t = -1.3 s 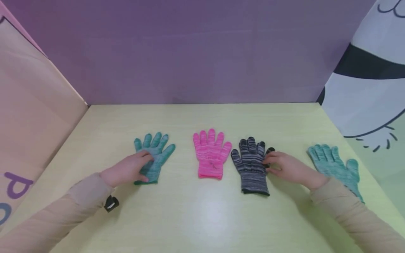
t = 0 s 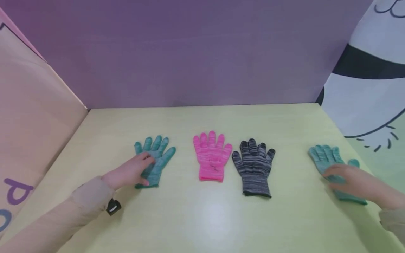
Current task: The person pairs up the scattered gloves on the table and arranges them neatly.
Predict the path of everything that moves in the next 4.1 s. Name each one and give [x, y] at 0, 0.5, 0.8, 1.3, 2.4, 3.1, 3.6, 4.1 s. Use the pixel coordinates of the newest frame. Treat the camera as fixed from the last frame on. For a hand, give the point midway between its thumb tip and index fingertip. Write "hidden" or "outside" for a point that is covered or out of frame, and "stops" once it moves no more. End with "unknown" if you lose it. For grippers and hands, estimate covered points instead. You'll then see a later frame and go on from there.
teal knit glove: [335, 166] [335, 166] [335, 166] [334, 167] [333, 167] [332, 156] [319, 140] [255, 113]
right hand: [326, 183] [327, 186] [329, 184] [333, 191] [339, 188] [341, 166] [331, 138] [267, 105]

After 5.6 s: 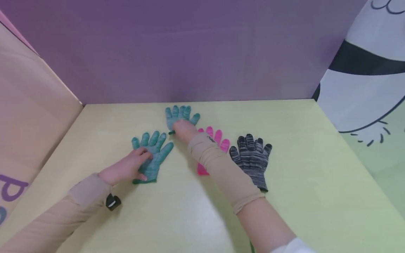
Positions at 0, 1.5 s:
right hand: [174, 135] [182, 127]

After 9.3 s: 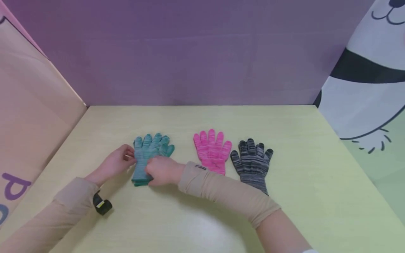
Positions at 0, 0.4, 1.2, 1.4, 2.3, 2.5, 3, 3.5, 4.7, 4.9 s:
left hand: [136, 158] [137, 158] [135, 142] [138, 140] [139, 142] [140, 142] [136, 138] [137, 140] [148, 136] [146, 135]

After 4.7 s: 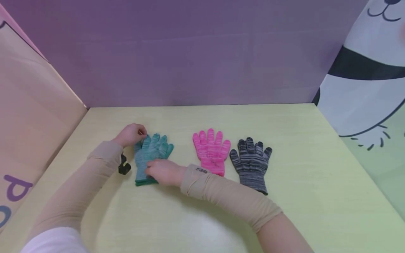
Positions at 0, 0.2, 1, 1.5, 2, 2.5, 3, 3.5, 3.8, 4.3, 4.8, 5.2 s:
left hand: [147, 137] [146, 135] [148, 135] [158, 134] [157, 134] [159, 134] [159, 133] [148, 158] [149, 165] stops
right hand: [153, 176] [153, 176] [156, 178] [158, 178] [158, 180] [158, 181] [158, 179] [156, 174] [156, 172] [162, 139] stops

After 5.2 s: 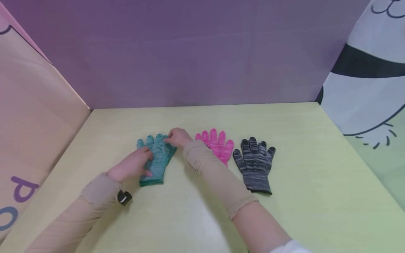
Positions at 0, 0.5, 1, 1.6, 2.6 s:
right hand: [167, 139] [165, 140] [172, 141] [175, 135] [177, 140]

